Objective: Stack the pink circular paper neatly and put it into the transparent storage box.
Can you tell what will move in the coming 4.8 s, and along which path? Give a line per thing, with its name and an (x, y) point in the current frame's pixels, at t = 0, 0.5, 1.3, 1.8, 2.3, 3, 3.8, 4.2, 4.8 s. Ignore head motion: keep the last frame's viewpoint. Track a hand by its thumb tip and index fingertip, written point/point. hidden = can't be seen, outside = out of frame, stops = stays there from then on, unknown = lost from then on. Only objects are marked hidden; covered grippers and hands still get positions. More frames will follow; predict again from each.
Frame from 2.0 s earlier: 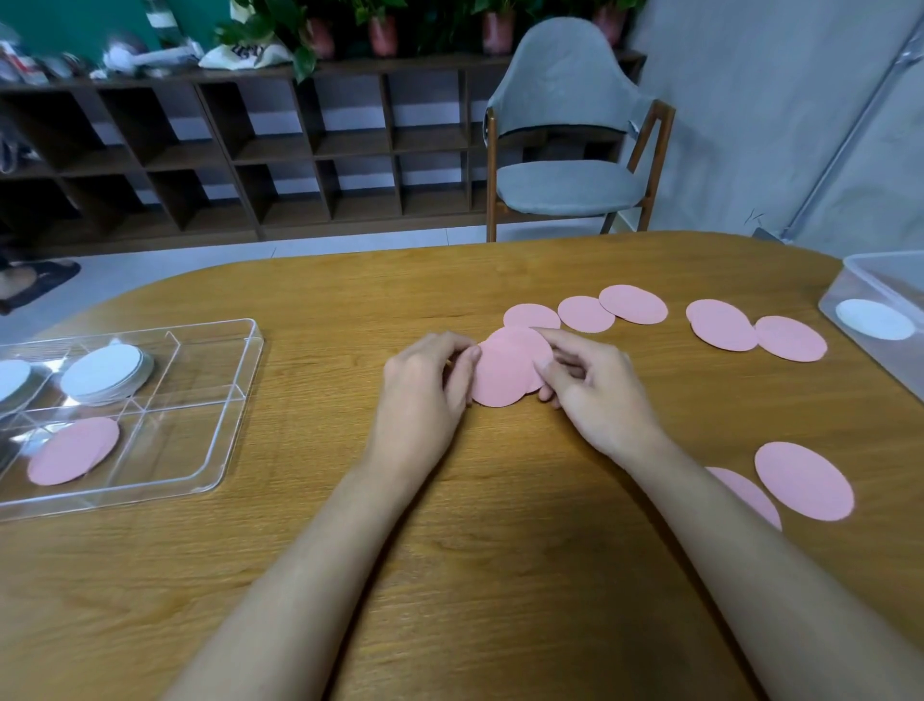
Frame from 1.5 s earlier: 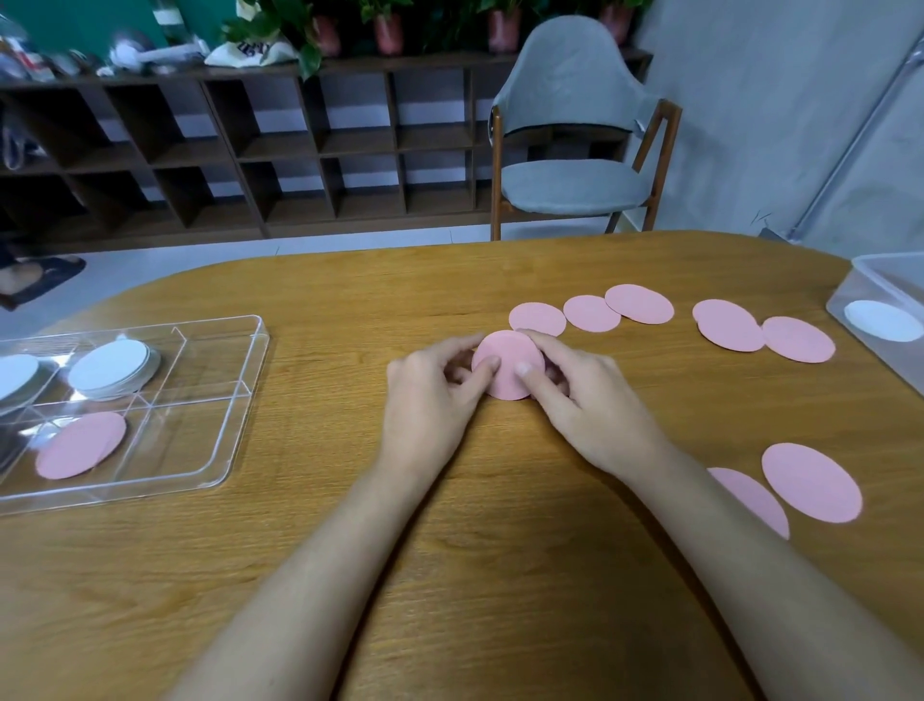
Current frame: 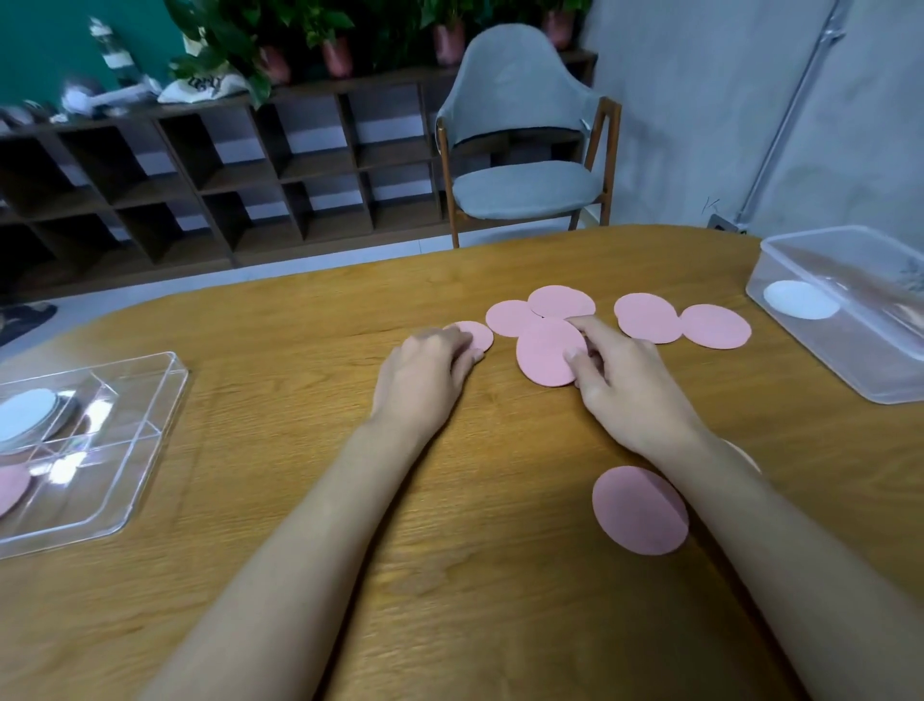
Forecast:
stack of pink paper circles: (550, 351) (548, 352) (516, 365) (606, 333) (621, 328) (598, 332) (544, 353) (570, 343) (567, 342)
pink paper circle: (471, 338) (484, 358) hidden hidden hidden hidden hidden hidden hidden
pink paper circle: (511, 318) (511, 318) (511, 318) (511, 318) (533, 321) (539, 353) (537, 356) (492, 375) (515, 360)
left hand: (477, 346)/(469, 344) (466, 364)/(473, 348) (496, 361)/(490, 342) (510, 362)/(505, 330) (554, 324)/(554, 277) (529, 345)/(527, 348) (527, 349)/(515, 335) (521, 391)/(499, 358) (507, 336)/(509, 344)
right hand: (570, 347)/(557, 315) (569, 348)/(556, 315) (541, 356)/(516, 329) (623, 325)/(621, 296) (641, 321)/(647, 285) (620, 326)/(615, 297) (563, 350)/(542, 317) (587, 337)/(580, 303) (584, 338)/(573, 302)

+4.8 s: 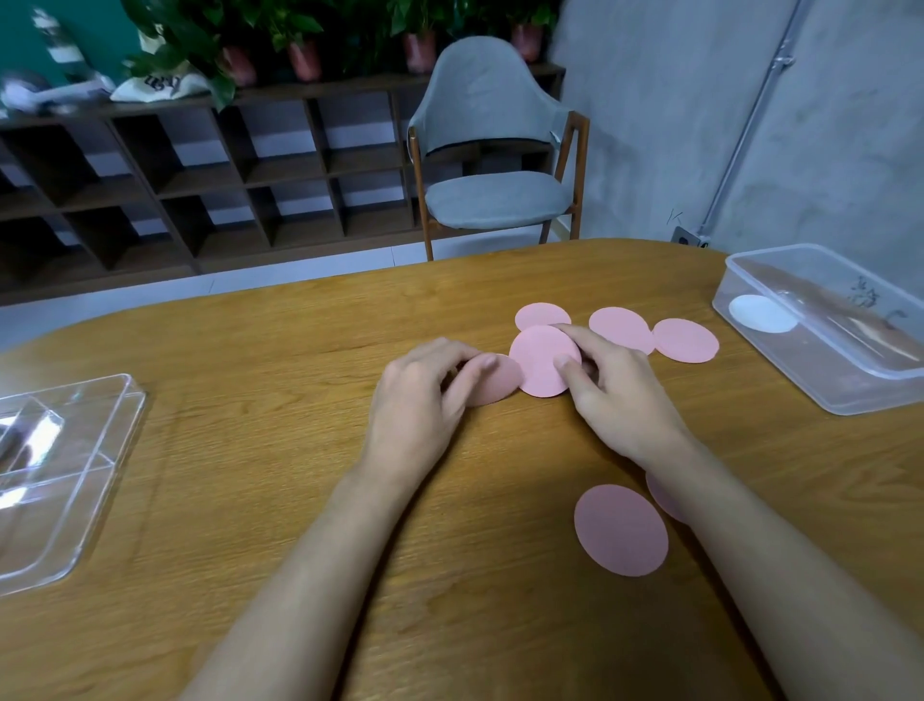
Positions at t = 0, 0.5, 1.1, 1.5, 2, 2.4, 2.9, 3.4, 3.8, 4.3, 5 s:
stack of pink paper circles: (544, 360) (515, 372) (542, 363) (619, 327) (623, 326) (599, 331) (562, 357) (537, 367) (552, 375) (613, 393) (655, 398)
pink paper circle: (543, 315) (543, 315) (543, 315) (543, 315) (550, 327) (550, 369) (530, 365) hidden hidden hidden hidden
pink paper circle: (621, 529) (621, 529) (621, 529) (621, 529) (621, 529) (621, 529) (621, 529) (621, 529) (621, 529) (621, 529) (601, 492)
left hand: (486, 355)/(487, 363) (498, 369)/(487, 345) (512, 373)/(505, 356) (524, 361)/(522, 328) (548, 333)/(539, 328) (535, 376)/(536, 373) (511, 365)/(510, 340) (514, 367)/(510, 352) (535, 381)/(522, 361) (577, 431)/(574, 365) (612, 484)/(605, 454)
right hand: (562, 356)/(550, 320) (550, 360)/(515, 332) (561, 361)/(548, 330) (635, 327)/(639, 301) (643, 327)/(646, 300) (616, 335)/(613, 306) (572, 353)/(545, 336) (565, 367)/(550, 314) (563, 379)/(556, 359) (620, 399)/(618, 375) (666, 405)/(663, 383)

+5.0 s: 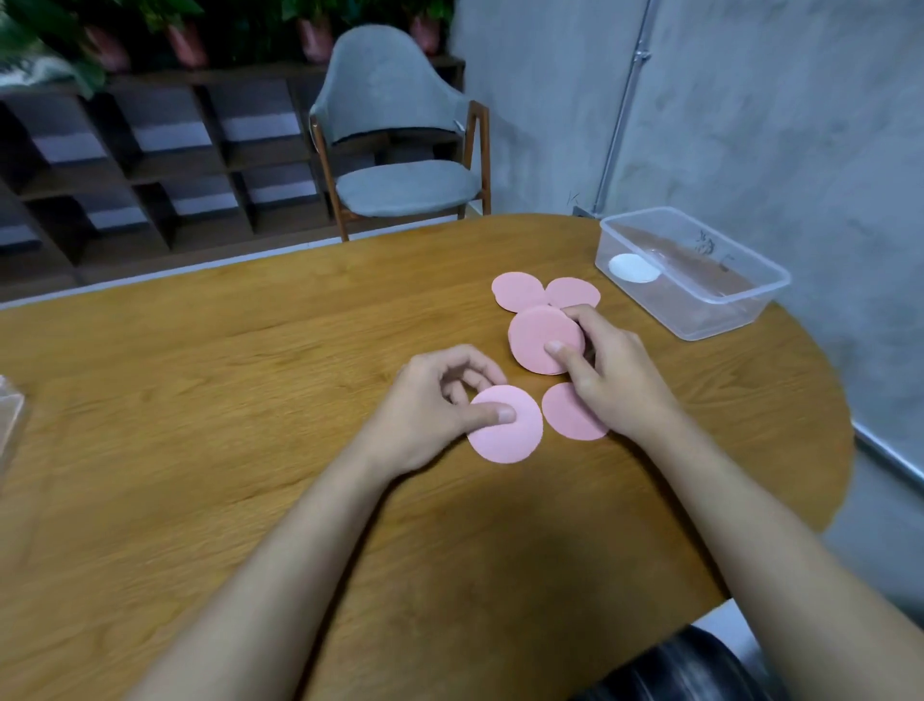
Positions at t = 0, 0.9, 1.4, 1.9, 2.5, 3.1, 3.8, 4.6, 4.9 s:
stack of pink paper circles: (544, 340) (512, 349) (517, 346) (552, 337) (564, 337) (540, 352) (528, 360) (609, 346) (613, 340)
pink paper circle: (504, 423) (502, 357) hidden hidden hidden hidden hidden hidden hidden
pink paper circle: (573, 412) (573, 412) (573, 412) (573, 412) (565, 403) (516, 361) hidden hidden hidden
left hand: (511, 413)/(502, 388) (496, 359)/(483, 322) (492, 347)/(484, 319) (516, 373)/(508, 325) (558, 411)/(554, 405) (495, 365)/(490, 359) (512, 374)/(501, 344) (492, 353)/(489, 328) (524, 326)/(507, 285)
right hand: (553, 344)/(550, 326) (545, 352)/(514, 314) (531, 352)/(521, 306) (565, 344)/(558, 329) (574, 344)/(571, 323) (559, 351)/(536, 333) (530, 374)/(535, 304) (622, 350)/(612, 324) (627, 346)/(619, 319)

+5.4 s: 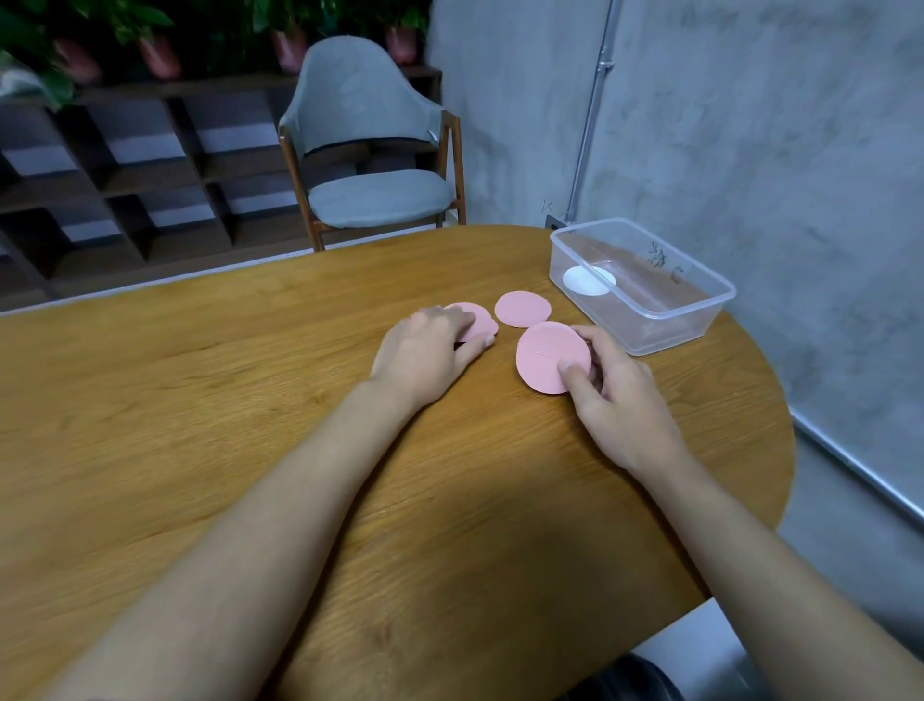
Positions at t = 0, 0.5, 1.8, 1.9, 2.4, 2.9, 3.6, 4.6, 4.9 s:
stack of pink paper circles: (553, 357) (550, 357) (523, 368) (530, 367) (538, 361) (542, 361) (530, 366) (565, 350) (563, 349)
pink paper circle: (471, 321) (471, 362) hidden hidden hidden hidden hidden hidden hidden
pink paper circle: hidden hidden (451, 351) (451, 351) (468, 362) (484, 372) hidden hidden hidden
left hand: (488, 332)/(468, 333) (454, 342)/(460, 345) (514, 374)/(497, 324) (506, 368)/(497, 325) (475, 372)/(461, 363) (469, 376)/(479, 356) (522, 373)/(498, 318) (501, 349)/(495, 310) (524, 328)/(525, 282)
right hand: (566, 362)/(558, 335) (568, 361)/(555, 333) (539, 372)/(547, 307) (542, 374)/(547, 312) (557, 366)/(551, 315) (556, 367)/(549, 311) (545, 387)/(551, 307) (580, 359)/(579, 322) (577, 357)/(577, 323)

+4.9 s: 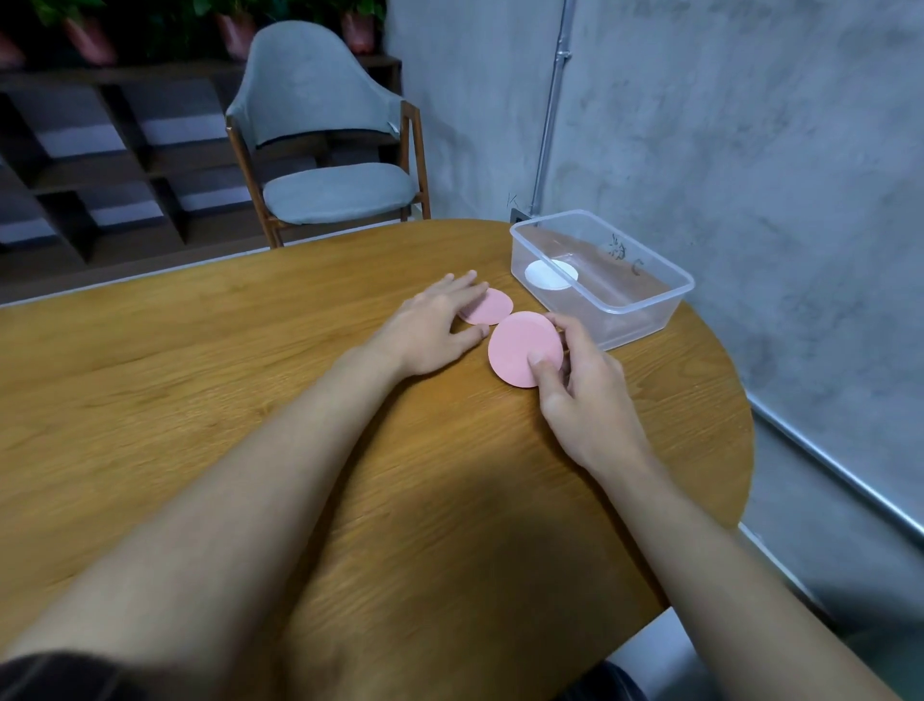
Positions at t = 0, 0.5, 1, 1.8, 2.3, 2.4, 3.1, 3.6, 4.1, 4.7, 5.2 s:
stack of pink paper circles: (524, 348) (524, 350) (526, 348) (500, 360) (509, 361) (511, 360) (534, 343) (528, 347) (518, 353) (519, 362) (491, 367)
pink paper circle: (487, 306) (477, 320) (468, 368) hidden hidden hidden hidden hidden hidden hidden hidden
pink paper circle: hidden (480, 307) (480, 307) (480, 307) (480, 307) (480, 307) (486, 309) (461, 324) (443, 357) (475, 368) (485, 377)
left hand: (485, 327)/(485, 279) (466, 317)/(452, 326) (456, 368)/(476, 350) (489, 366)/(483, 337) (480, 362)/(485, 329) (480, 363)/(482, 321) (496, 328)/(484, 282) (455, 323)/(457, 325) (426, 364)/(440, 357) (456, 375)/(452, 348) (481, 391)/(461, 316)
right hand: (538, 356)/(538, 321) (538, 357)/(537, 323) (540, 353)/(547, 300) (517, 364)/(530, 302) (516, 374)/(512, 342) (515, 373)/(512, 340) (542, 356)/(543, 328) (538, 360)/(536, 332) (529, 361)/(523, 327) (523, 372)/(513, 318) (530, 374)/(508, 319)

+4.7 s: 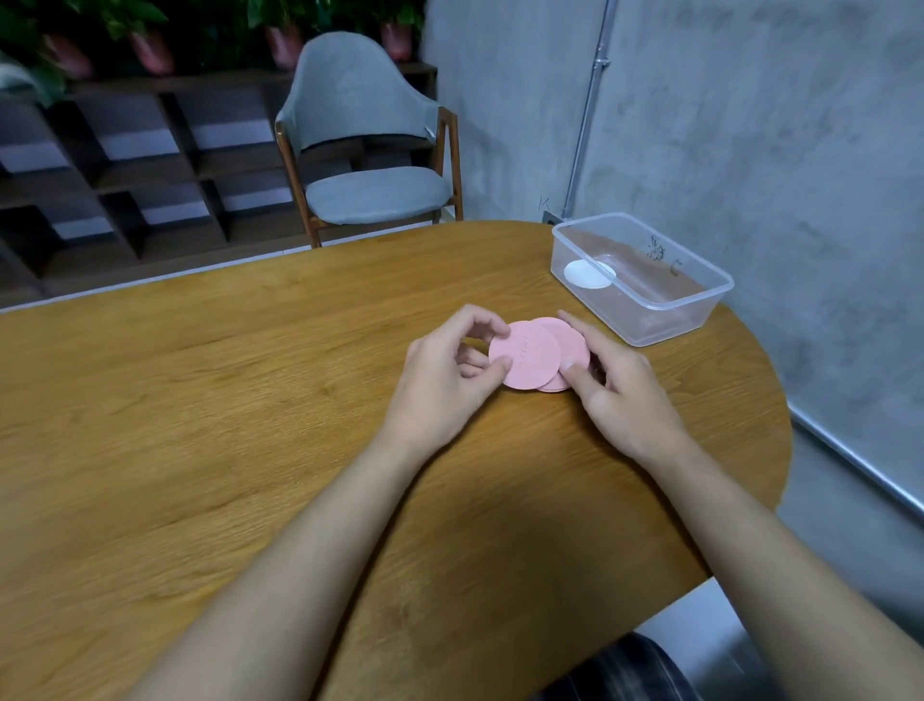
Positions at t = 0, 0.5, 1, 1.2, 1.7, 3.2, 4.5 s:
stack of pink paper circles: (563, 353) (537, 356) (547, 360) (542, 364) (521, 380) outside outside
left hand: (506, 362)/(503, 336) (528, 377)/(510, 308) (526, 362)/(506, 309) (515, 364)/(505, 317) (498, 384)/(502, 368) outside outside
right hand: (567, 362)/(558, 311) (575, 363)/(554, 312) (548, 374)/(568, 309) (553, 370)/(553, 327) (536, 389)/(532, 362) outside outside

